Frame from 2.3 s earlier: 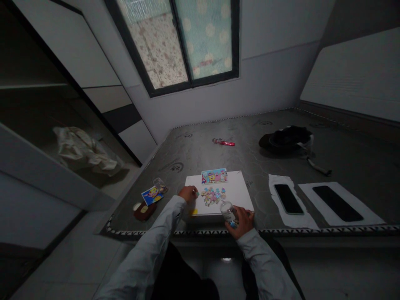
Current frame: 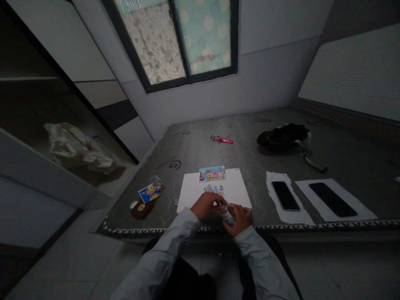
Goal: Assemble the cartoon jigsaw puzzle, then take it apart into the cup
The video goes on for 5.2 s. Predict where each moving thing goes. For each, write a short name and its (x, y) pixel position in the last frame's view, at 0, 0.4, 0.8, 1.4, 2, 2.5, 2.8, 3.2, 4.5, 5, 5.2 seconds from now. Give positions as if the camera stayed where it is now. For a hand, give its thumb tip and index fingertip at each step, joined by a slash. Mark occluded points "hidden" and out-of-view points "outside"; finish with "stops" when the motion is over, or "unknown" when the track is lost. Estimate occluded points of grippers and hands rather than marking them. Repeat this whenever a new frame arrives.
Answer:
small cartoon jigsaw pieces: hidden hidden hidden hidden hidden hidden (201, 193) (202, 194) (196, 196) stops
left hand: (225, 209)/(227, 207) (224, 209)/(226, 206) (210, 188)/(212, 187) (209, 198)/(208, 187) (203, 201)/(201, 189) (200, 201)/(200, 192) (201, 200)/(200, 192) (200, 194)/(199, 192) (196, 201)/(197, 197) (192, 200)/(192, 198) (192, 203)/(194, 197)

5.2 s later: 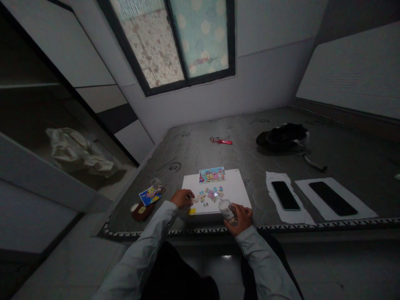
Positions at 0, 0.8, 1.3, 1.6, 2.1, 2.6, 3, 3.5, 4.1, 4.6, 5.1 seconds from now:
small cartoon jigsaw pieces: (194, 199) (196, 199) (205, 193) (225, 203) hidden hidden hidden hidden hidden hidden hidden
left hand: (192, 204)/(194, 199) (194, 202)/(193, 200) (205, 193)/(203, 193) (223, 206)/(223, 204) (223, 209)/(229, 205) (199, 194)/(199, 189) (197, 197)/(198, 193) (197, 198)/(195, 193) (200, 198)/(201, 193) (198, 199)/(199, 195) (196, 197)/(197, 195)

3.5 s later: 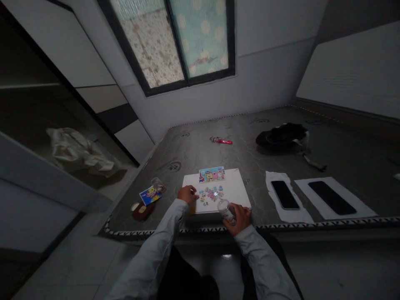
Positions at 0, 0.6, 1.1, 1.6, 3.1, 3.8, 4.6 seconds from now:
left hand: (198, 198)/(196, 193) (201, 197)/(201, 192) (198, 198)/(199, 195) (196, 196)/(197, 194) (201, 202)/(201, 199) (204, 199)/(204, 196) (204, 200)/(203, 196)

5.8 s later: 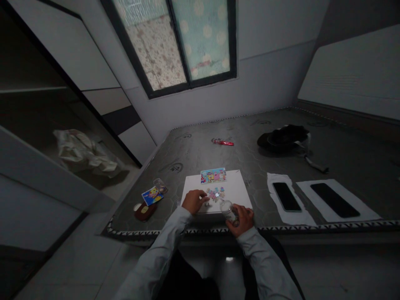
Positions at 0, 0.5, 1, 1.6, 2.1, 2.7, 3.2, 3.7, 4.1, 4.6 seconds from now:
small cartoon jigsaw pieces: (206, 199) (206, 200) (209, 195) (211, 193) (211, 195) (217, 197) (221, 204) hidden hidden hidden
left hand: (210, 199)/(208, 197) (207, 205)/(207, 199) (211, 198)/(211, 193) (210, 196)/(210, 193) (210, 196)/(209, 195) (216, 195)/(216, 195) (226, 209)/(229, 208) (208, 196)/(205, 193) stops

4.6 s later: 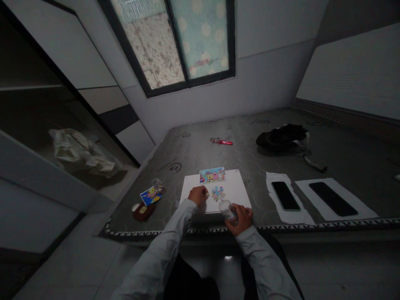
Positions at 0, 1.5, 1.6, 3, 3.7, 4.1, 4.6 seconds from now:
small cartoon jigsaw pieces: (207, 195) (213, 192) (213, 192) (206, 196) (205, 196) (206, 198) (222, 204)
left hand: (205, 198)/(207, 194) (217, 199)/(216, 189) (216, 198)/(215, 190) (205, 200)/(207, 194) (206, 201)/(205, 195) (207, 198)/(206, 198) (227, 207)/(227, 204)

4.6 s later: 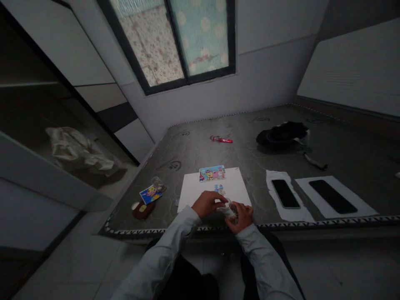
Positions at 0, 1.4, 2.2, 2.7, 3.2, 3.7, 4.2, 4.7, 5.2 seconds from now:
small cartoon jigsaw pieces: hidden (210, 191) (211, 191) hidden hidden hidden hidden (221, 200) (225, 205)
left hand: (227, 205)/(227, 202) (207, 190)/(208, 190) (210, 193)/(210, 195) (210, 193)/(209, 194) (209, 192)/(210, 189) (212, 195)/(210, 193) (211, 194)/(210, 194) (219, 199)/(222, 198) (226, 204)/(228, 203)

